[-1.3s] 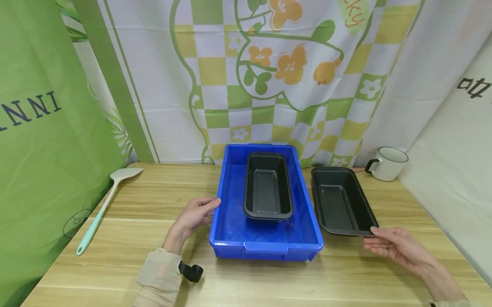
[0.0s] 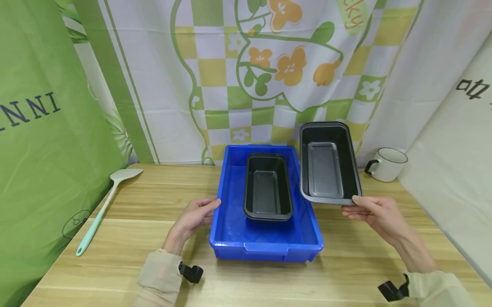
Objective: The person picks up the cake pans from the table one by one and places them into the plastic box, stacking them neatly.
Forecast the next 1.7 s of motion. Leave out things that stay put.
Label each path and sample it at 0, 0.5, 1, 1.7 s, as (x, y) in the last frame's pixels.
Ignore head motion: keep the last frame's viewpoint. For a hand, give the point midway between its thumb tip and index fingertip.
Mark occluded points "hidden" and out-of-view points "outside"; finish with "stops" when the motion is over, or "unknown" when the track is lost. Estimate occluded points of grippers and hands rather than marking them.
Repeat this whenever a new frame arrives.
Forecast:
black rectangular cake pan: (329, 163) (305, 160) (275, 173) (267, 178)
right hand: (352, 201) (327, 193) (298, 197) (291, 203)

